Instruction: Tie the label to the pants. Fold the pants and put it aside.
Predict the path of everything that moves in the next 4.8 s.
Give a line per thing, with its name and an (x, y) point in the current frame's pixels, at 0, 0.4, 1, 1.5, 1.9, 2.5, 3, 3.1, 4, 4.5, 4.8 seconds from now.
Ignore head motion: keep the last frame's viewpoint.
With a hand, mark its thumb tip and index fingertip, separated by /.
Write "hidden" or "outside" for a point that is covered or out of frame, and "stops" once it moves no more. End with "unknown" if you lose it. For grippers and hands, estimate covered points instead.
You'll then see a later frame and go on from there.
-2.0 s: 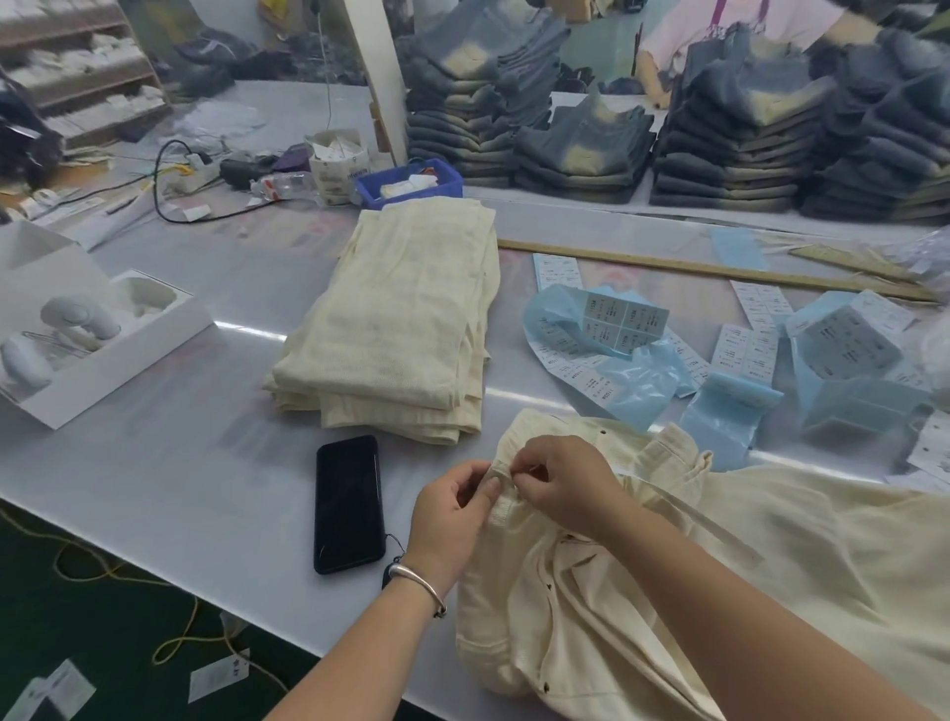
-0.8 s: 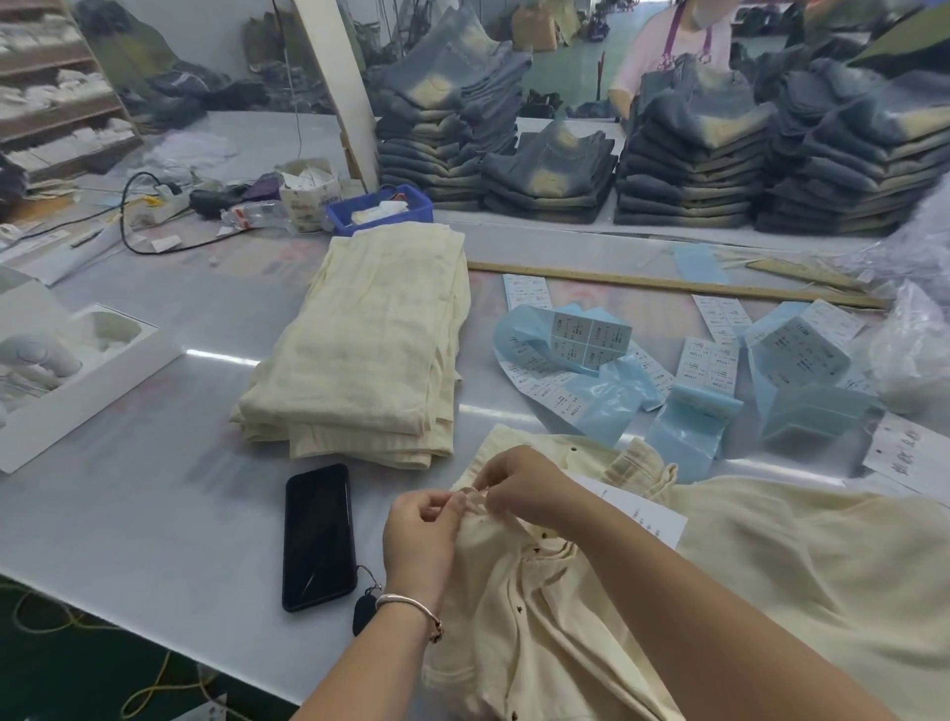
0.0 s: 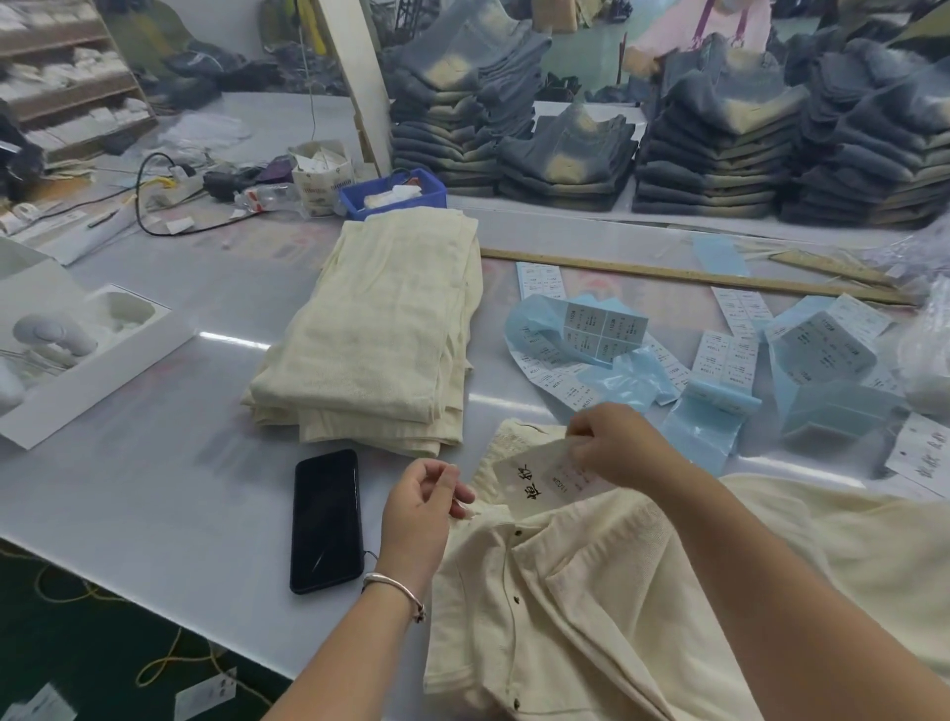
cream pants: (668, 595) (693, 564) (684, 558) (699, 553) (699, 553) (699, 553) (699, 553) (725, 627) (716, 606) (799, 651) outside
white hang tag: (549, 476) (521, 490) (590, 470) (542, 460) (539, 464) (521, 498) (532, 469) (532, 469) (532, 469) (575, 568) hidden
left hand: (450, 468)/(456, 476) (458, 473)/(462, 477) (474, 481)/(483, 478) (511, 473)/(512, 480) (512, 474)/(514, 480) (527, 489)/(513, 490) (618, 484)/(609, 444) (673, 488)/(677, 460) (730, 524)/(674, 502) (855, 596)/(856, 566) outside
right hand: (587, 443)/(576, 455) (522, 476)/(511, 461) (518, 488)/(511, 488) (519, 484)/(516, 479) (519, 485)/(517, 479) (513, 494)/(527, 471) (644, 488)/(638, 476) (709, 519)/(702, 508) (792, 674)/(806, 651) (928, 678)/outside outside

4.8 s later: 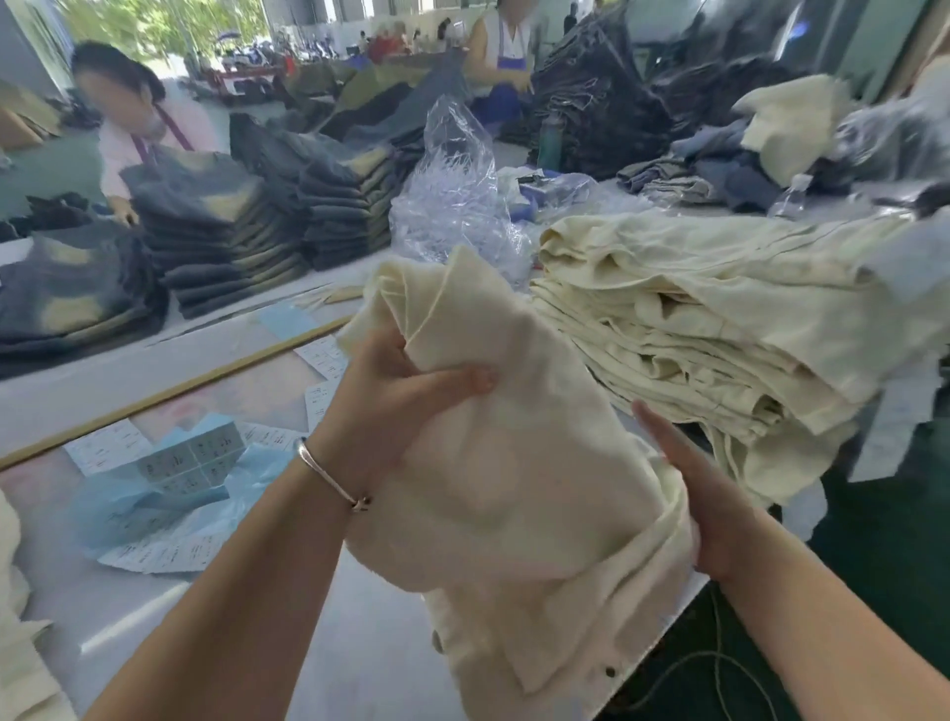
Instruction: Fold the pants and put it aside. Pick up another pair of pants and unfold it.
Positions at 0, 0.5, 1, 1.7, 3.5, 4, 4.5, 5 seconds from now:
cream pants: (520, 468) (682, 196) (788, 234) (624, 295) stops
cream pants: hidden hidden hidden hidden outside (284, 513) (501, 560) (468, 578)
left hand: (490, 381)/(476, 352) (736, 19)/outside (759, 172)/(738, 172) (590, 308)/(601, 312) outside outside (304, 718)/(304, 694) outside
right hand: (625, 402)/(570, 454) (819, 111)/outside (841, 83)/(824, 42) (636, 260)/(643, 259) outside (369, 445)/(326, 444) (598, 449)/(596, 437) (548, 447)/(534, 414)

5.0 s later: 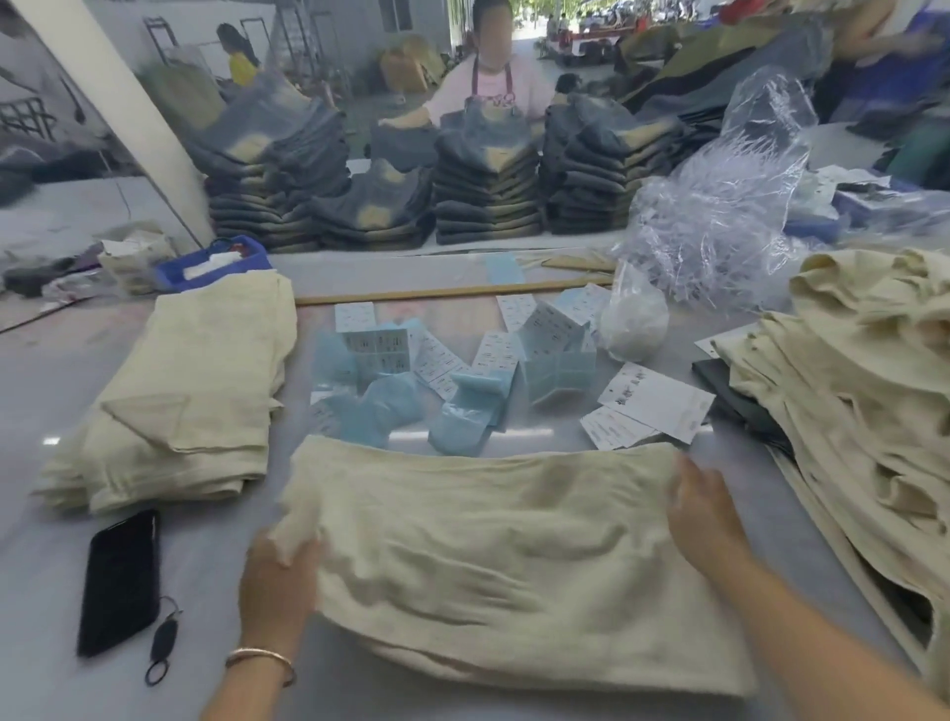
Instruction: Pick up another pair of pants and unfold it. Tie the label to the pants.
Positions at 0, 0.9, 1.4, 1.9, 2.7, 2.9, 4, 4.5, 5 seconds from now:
cream pants: (512, 557) (545, 559) (554, 568) (558, 570) (548, 559) (535, 559) (544, 578) stops
left hand: (320, 538)/(308, 530) (350, 555)/(333, 516) (322, 547)/(326, 521) (340, 479)/(357, 448) (381, 483)/(375, 480) (399, 510)/(391, 499) (346, 570)/(346, 550) (349, 532)/(354, 504) (419, 546)/(420, 525)
right hand: (676, 499)/(681, 457) (387, 525)/(379, 539) (416, 506)/(406, 501) (406, 440)/(412, 463) (441, 430)/(430, 437) (437, 435)/(425, 447) (429, 457)/(436, 470) (425, 460)/(426, 464) (451, 527)/(408, 453)

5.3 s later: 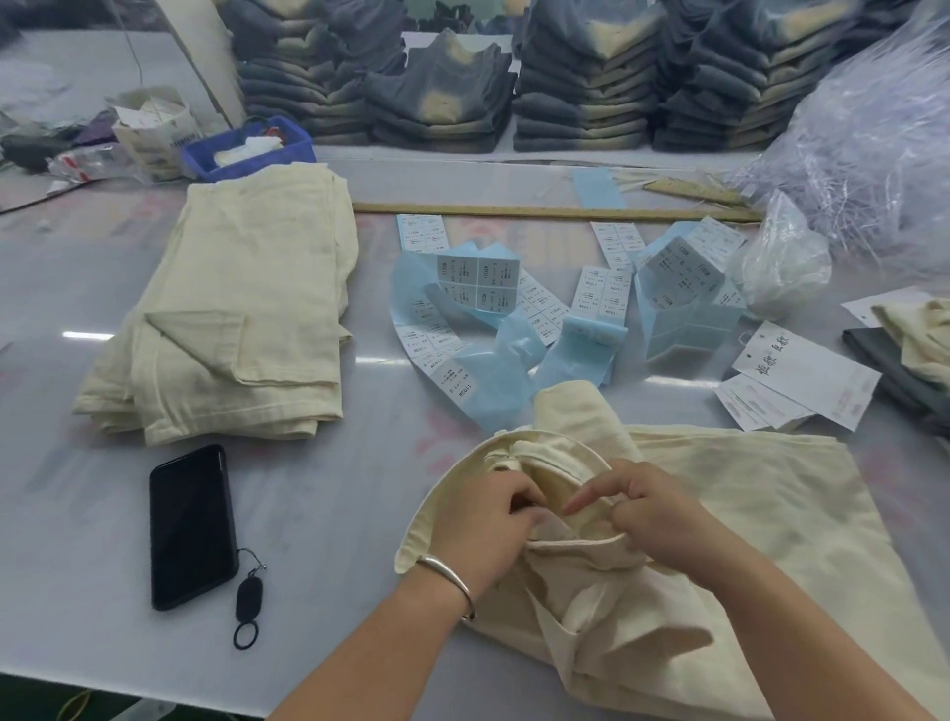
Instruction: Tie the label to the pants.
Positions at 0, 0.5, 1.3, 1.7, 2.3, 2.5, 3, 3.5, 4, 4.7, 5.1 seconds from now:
cream pants: (661, 572) (684, 567) (673, 568) (649, 568) (633, 520) stops
small white size sticker: hidden (455, 381) (455, 381) (455, 381) (455, 381) (456, 380) (461, 370) (463, 355) (467, 331) (819, 401) (874, 417)
left hand: (546, 506)/(547, 507) (528, 488)/(527, 462) (507, 529)/(538, 524) (426, 580)/(412, 576) (433, 432)/(440, 430) (431, 385)/(425, 371) (450, 348)/(447, 338) (444, 337)/(447, 336) (442, 355)/(430, 344) (765, 415)/(767, 392) (828, 400)/(812, 379)
right hand: (618, 519)/(562, 516) (538, 506)/(545, 512) (515, 472)/(491, 425) (534, 466)/(528, 448) (456, 362)/(475, 333) (459, 366)/(478, 359) (461, 354)/(457, 346) (475, 327)/(484, 334) (498, 335)/(497, 345) (839, 393)/(851, 407) (890, 402)/(916, 412)

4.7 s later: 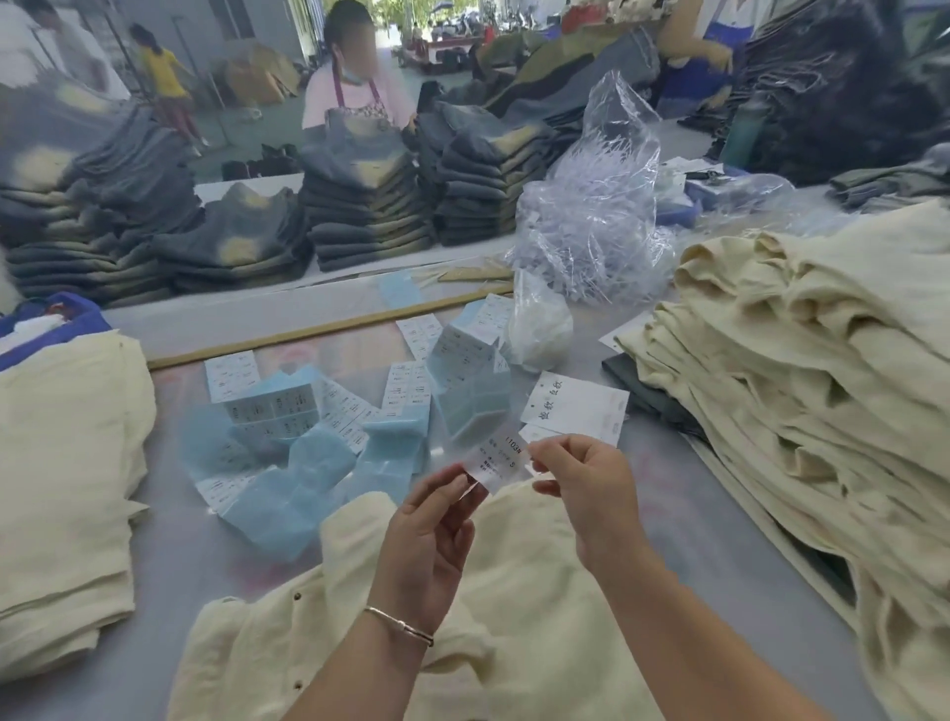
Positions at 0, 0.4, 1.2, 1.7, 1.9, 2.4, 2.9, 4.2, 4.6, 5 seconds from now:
small white size sticker: (499, 461) (571, 450) (550, 457) (514, 433) (513, 443) (497, 476) (487, 475) (526, 465) (500, 463) (497, 465)
white hang tag: (576, 407) (576, 407) (561, 413) (540, 416) (512, 441) (494, 469) (484, 466) (514, 463) (494, 469) (493, 472)
left hand: (468, 484)/(465, 464) (543, 444)/(535, 427) (537, 457)/(536, 460) (504, 441)/(500, 437) (501, 446)/(493, 445) (484, 475)/(478, 477) (498, 467)/(442, 440) (509, 445)/(508, 455) (484, 452)/(480, 470) (482, 446)/(474, 475)
right hand: (527, 444)/(528, 456) (588, 430)/(597, 436) (567, 431)/(582, 396) (558, 399)/(556, 398) (535, 437)/(516, 430) (519, 465)/(485, 459) (512, 468)/(485, 461) (547, 407)/(566, 428) (516, 396)/(521, 376) (524, 384)/(536, 391)

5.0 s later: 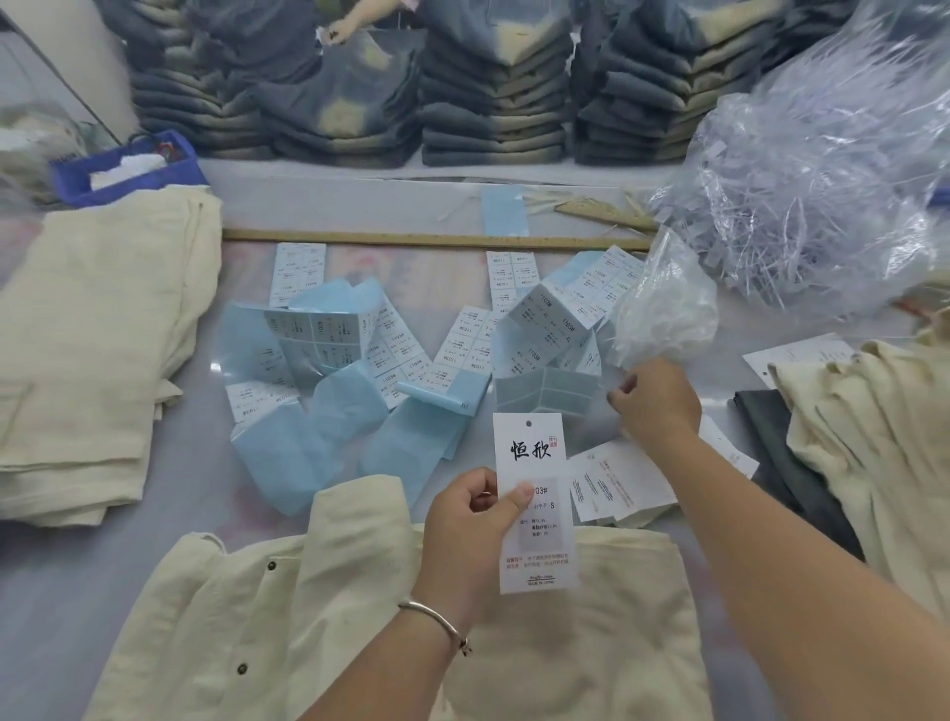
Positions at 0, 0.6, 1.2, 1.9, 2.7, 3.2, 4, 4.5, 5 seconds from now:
small white size sticker: (539, 514) (529, 522) (560, 513) (432, 561) (389, 619) (429, 607) (392, 664) (298, 673) (234, 709)
white hang tag: (534, 502) (525, 508) (558, 500) (423, 549) (391, 612) (428, 601) (384, 609) (292, 655) (212, 718)
left hand: (527, 484)/(505, 511) (515, 488)/(500, 511) (549, 480)/(563, 469) (406, 538)/(438, 525) (352, 616)/(375, 597) (413, 615)/(429, 591) (414, 623)/(431, 551) (318, 568)/(318, 601) (255, 595)/(263, 610)
right hand: (616, 393)/(629, 408) (626, 392)/(635, 405) (614, 418)/(613, 420) (595, 598)/(571, 577) (455, 709)/outside outside/(579, 689) (436, 579)/(434, 576) (322, 577)/(326, 582) (229, 571)/(224, 597)

